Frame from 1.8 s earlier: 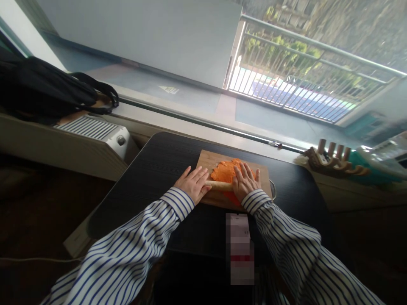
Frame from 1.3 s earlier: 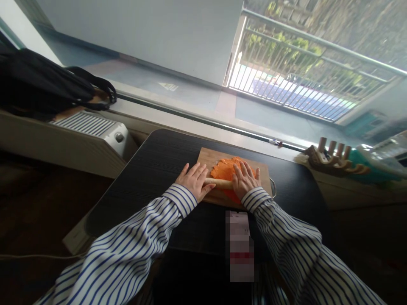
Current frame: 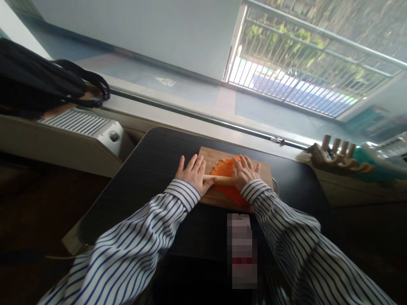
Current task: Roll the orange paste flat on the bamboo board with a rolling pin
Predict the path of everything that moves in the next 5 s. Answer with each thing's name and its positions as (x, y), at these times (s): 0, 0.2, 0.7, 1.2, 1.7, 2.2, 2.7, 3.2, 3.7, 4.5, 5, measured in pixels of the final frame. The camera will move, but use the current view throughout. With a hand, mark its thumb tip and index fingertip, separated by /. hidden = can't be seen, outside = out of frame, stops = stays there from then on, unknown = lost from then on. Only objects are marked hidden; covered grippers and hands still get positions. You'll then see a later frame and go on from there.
wooden rolling pin: (220, 180) (220, 182) (220, 175) (219, 176) (217, 184) (223, 183) (222, 173) (218, 163) (217, 163) (217, 163) (220, 170)
left hand: (216, 178)/(208, 161) (216, 179)/(207, 162) (216, 163)/(207, 152) (213, 164)/(206, 153) (207, 187)/(201, 169) (200, 184)/(205, 176) (210, 172)/(209, 162) (208, 146)/(205, 141) (209, 147)/(203, 143) (208, 148)/(203, 141) (210, 163)/(201, 152)
right hand: (235, 167)/(234, 158) (234, 170)/(234, 161) (234, 156)/(235, 150) (233, 159)/(233, 152) (228, 179)/(232, 168) (248, 181)/(246, 173) (238, 165)/(238, 158) (233, 145)/(231, 144) (231, 147)/(230, 147) (231, 148)/(231, 146) (232, 165)/(234, 157)

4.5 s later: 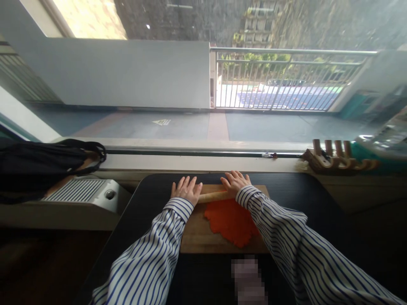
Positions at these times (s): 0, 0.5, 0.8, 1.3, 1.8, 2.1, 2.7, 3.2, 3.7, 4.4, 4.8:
wooden rolling pin: (213, 197) (216, 205) (218, 211) (218, 218) (230, 219) (231, 212) (229, 201) (227, 196) (230, 204) (227, 195) (227, 196)
left hand: (200, 184)/(195, 178) (203, 202)/(194, 190) (203, 213)/(195, 199) (194, 224)/(196, 212) (209, 222)/(210, 210) (219, 218)/(212, 199) (218, 189)/(213, 181) (219, 179)/(214, 174) (220, 195)/(213, 184) (219, 178)/(212, 172) (220, 180)/(213, 174)
right hand: (222, 179)/(224, 174) (225, 199)/(228, 186) (228, 215)/(232, 194) (239, 226)/(233, 210) (253, 224)/(246, 215) (245, 214)/(246, 197) (241, 189)/(239, 181) (239, 181)/(237, 178) (241, 197)/(242, 185) (237, 178)/(236, 172) (238, 180)/(236, 174)

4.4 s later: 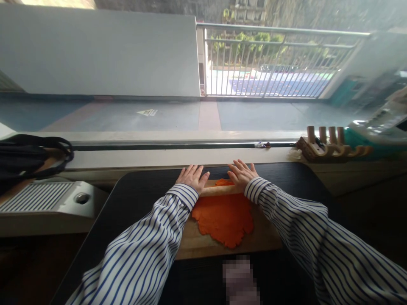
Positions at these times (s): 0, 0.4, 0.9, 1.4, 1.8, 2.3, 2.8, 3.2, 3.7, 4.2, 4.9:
wooden rolling pin: (218, 191) (218, 191) (220, 200) (222, 211) (221, 220) (222, 225) (220, 223) (221, 223) (222, 213) (218, 179) (215, 168)
left hand: (208, 173)/(202, 167) (209, 175)/(203, 169) (211, 193)/(202, 180) (212, 218)/(201, 197) (206, 231)/(200, 207) (189, 235)/(192, 221) (181, 234)/(185, 217) (185, 231)/(184, 221) (186, 224)/(186, 214) (188, 184)/(190, 179) (190, 171)/(192, 168)
right hand: (229, 172)/(228, 166) (229, 174)/(227, 167) (231, 193)/(231, 180) (236, 218)/(235, 197) (244, 231)/(237, 210) (258, 227)/(248, 212) (263, 227)/(255, 214) (262, 224)/(255, 211) (257, 214)/(253, 202) (249, 180)/(245, 173) (241, 170)/(240, 164)

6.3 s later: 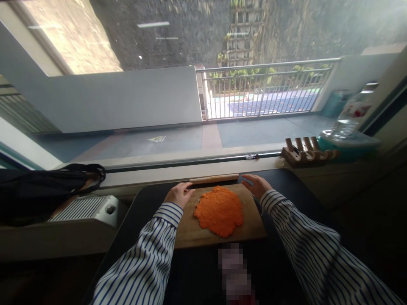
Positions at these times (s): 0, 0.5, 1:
left hand: (194, 190)/(193, 185) (208, 241)/(208, 243) (220, 267)/(221, 260)
right hand: (243, 182)/(240, 177) (262, 237)/(253, 228) outside/(252, 287)

